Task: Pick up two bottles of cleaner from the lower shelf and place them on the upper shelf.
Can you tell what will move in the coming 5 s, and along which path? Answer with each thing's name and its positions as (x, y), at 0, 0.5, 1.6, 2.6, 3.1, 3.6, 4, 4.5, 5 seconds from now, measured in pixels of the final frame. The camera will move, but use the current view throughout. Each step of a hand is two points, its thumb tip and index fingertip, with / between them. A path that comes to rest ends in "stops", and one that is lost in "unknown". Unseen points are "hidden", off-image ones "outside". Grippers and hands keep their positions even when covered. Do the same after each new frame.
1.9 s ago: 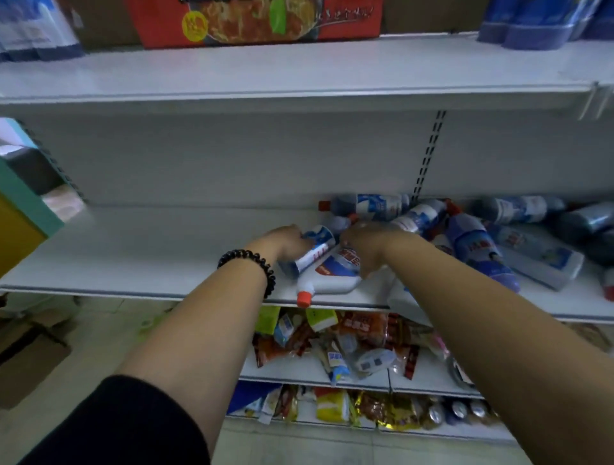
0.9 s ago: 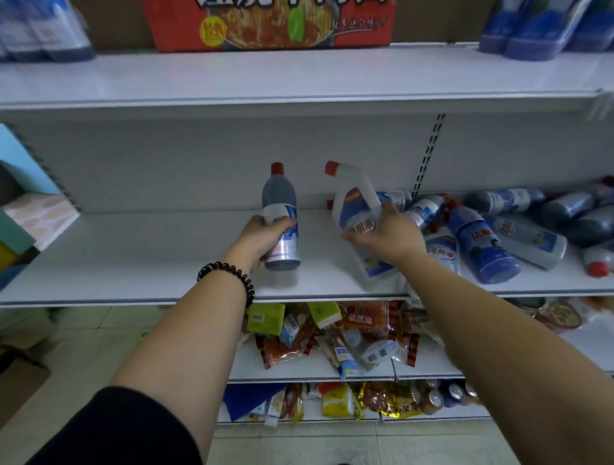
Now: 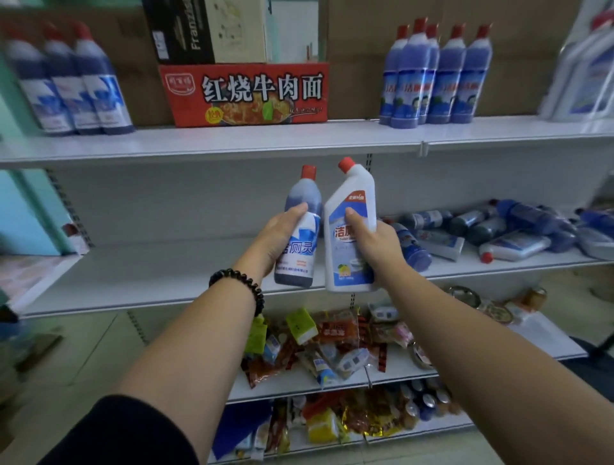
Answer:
dark blue cleaner bottle with white label: (298, 230) (343, 161) (151, 54) (142, 87) (148, 87) (143, 86) (146, 91) stops
white angled-neck cleaner bottle: (350, 230) (423, 149) (204, 48) (177, 56) (187, 65) (183, 67) (190, 72) (242, 65) (434, 77)
left hand: (310, 207)/(314, 223) (378, 124)/(363, 143) (150, 22)/(153, 35) (142, 68)/(125, 65) (142, 71)/(125, 60) (134, 74)/(108, 36) (155, 128)/(146, 132) (234, 135)/(236, 141) (384, 132)/(376, 137)
right hand: (347, 209)/(346, 227) (399, 135)/(404, 141) (181, 26)/(204, 38) (164, 40)/(179, 50) (172, 50)/(190, 59) (169, 57)/(186, 61) (174, 61)/(193, 65) (232, 53)/(248, 55) (430, 64)/(439, 68)

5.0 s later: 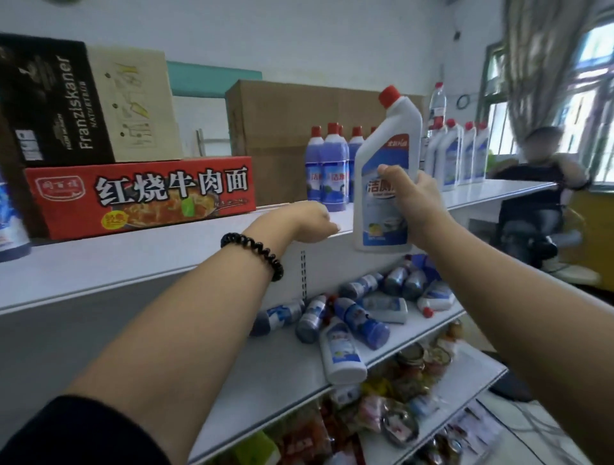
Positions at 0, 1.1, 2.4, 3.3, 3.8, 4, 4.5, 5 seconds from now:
white angled-neck cleaner bottle: (387, 177) (493, 156) (468, 156) stops
left hand: (339, 225)/(327, 228) (438, 188)/(423, 191) (445, 189)/(425, 194) (445, 188)/(428, 190) (452, 191)/(436, 198) (454, 195)/(436, 202) (422, 246)/(392, 239) (361, 330)/(331, 327)
right hand: (378, 166)/(383, 168) (488, 147)/(487, 151) (466, 164)/(465, 158) (465, 173)/(466, 164) (472, 186)/(468, 187) (460, 191)/(456, 192) (440, 233)/(422, 234) (393, 298)/(404, 301)

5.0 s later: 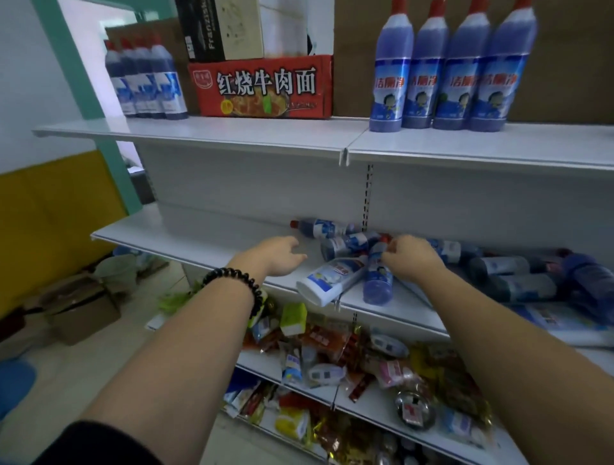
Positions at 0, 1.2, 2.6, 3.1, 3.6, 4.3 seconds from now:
white angled-neck cleaner bottle: (332, 279) (334, 266) (251, 64) (281, 36) (363, 48) (365, 63)
blue cleaner bottle with blue cartoon label: (378, 273) (384, 262) (350, 52) (410, 30) (454, 62) (433, 72)
left hand: (306, 253)/(296, 240) (347, 272)/(344, 263) (269, 26)/(290, 68) (297, 15)/(309, 26) (380, 29)/(375, 38) (380, 52)/(374, 56)
right hand: (390, 257)/(396, 266) (370, 256)/(382, 262) (298, 40)/(340, 44) (362, 27)/(408, 13) (425, 62)/(454, 51) (416, 117)/(433, 89)

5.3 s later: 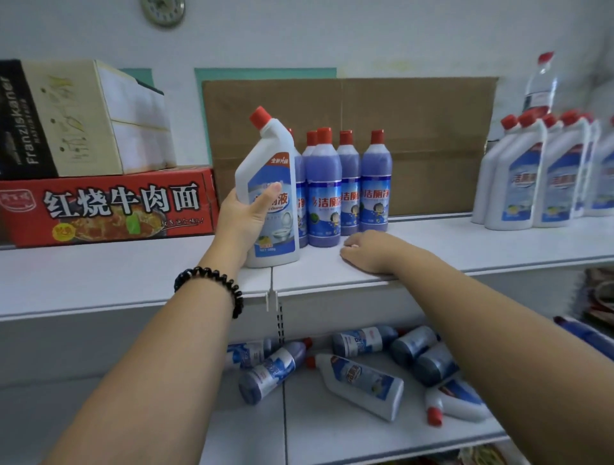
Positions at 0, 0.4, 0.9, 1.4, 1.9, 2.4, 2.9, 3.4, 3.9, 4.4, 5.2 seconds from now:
white angled-neck cleaner bottle: (268, 194) (313, 195) (448, 184) outside outside outside (606, 171) outside (608, 170) stops
left hand: (281, 180)/(272, 181) (331, 182)/(317, 184) (472, 170)/(450, 170) outside/(607, 161) outside outside outside/(601, 139) (612, 207)/(602, 168) (567, 242)/(543, 250) (470, 304)/(457, 273) (287, 361)/(272, 356)
right hand: (342, 247)/(347, 248) (386, 257)/(394, 261) (523, 248)/(531, 257) outside outside outside outside outside (597, 234)/(587, 240) (526, 285)/(509, 264) (368, 374)/(368, 355)

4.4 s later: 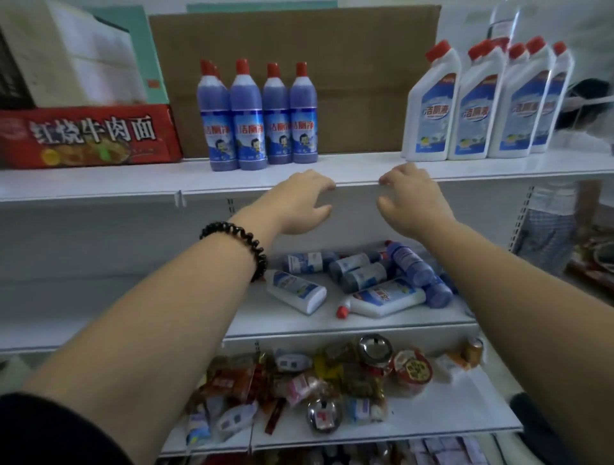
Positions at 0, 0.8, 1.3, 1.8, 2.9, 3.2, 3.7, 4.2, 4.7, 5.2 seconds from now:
dark blue cleaner bottle with white label: (225, 277) (225, 277) (235, 280) (233, 272) (136, 162) (37, 78) outside (153, 95) (300, 120) (420, 98)
white angled-neck cleaner bottle: (295, 290) (295, 290) (293, 293) (280, 280) (190, 160) (129, 77) (77, 67) (233, 88) (402, 131) (523, 100)
left hand: (329, 205)/(333, 184) (223, 262)/(215, 260) (241, 278)/(226, 276) (245, 269)/(240, 273) (144, 146)/(172, 153) (32, 26)/(96, 65) outside/(56, 49) (154, 47)/(195, 79) (327, 83)/(328, 107) (450, 65)/(439, 82)
right hand: (383, 194)/(382, 180) (291, 278)/(299, 267) (272, 298)/(287, 290) (260, 279)/(281, 277) (172, 134)/(190, 145) (94, 47)/(136, 64) outside/(105, 52) (205, 62)/(240, 76) (368, 129)/(408, 118) (495, 93)/(529, 92)

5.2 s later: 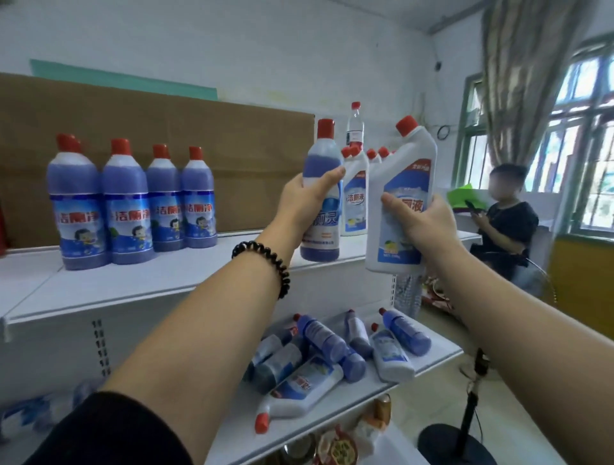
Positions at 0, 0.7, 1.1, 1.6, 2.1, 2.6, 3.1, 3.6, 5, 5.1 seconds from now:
dark blue cleaner bottle with white label: (322, 194) (371, 186) (380, 195) (380, 197) (379, 196) (379, 197) (330, 197) outside hidden hidden
white angled-neck cleaner bottle: (401, 201) (426, 191) (427, 193) (411, 192) (409, 192) (408, 192) (408, 192) hidden hidden hidden
left hand: (344, 171)/(335, 181) (390, 169)/(378, 176) (399, 179)/(379, 183) (391, 185)/(380, 190) (393, 185)/(378, 191) (394, 189)/(377, 191) (347, 181)/(331, 191) outside unknown
right hand: (382, 196)/(401, 194) (414, 186)/(424, 182) (418, 191)/(418, 187) (403, 193)/(410, 191) (401, 205)/(406, 200) (402, 221)/(406, 226) (362, 237)/(359, 237) (113, 291)/(121, 293) outside outside

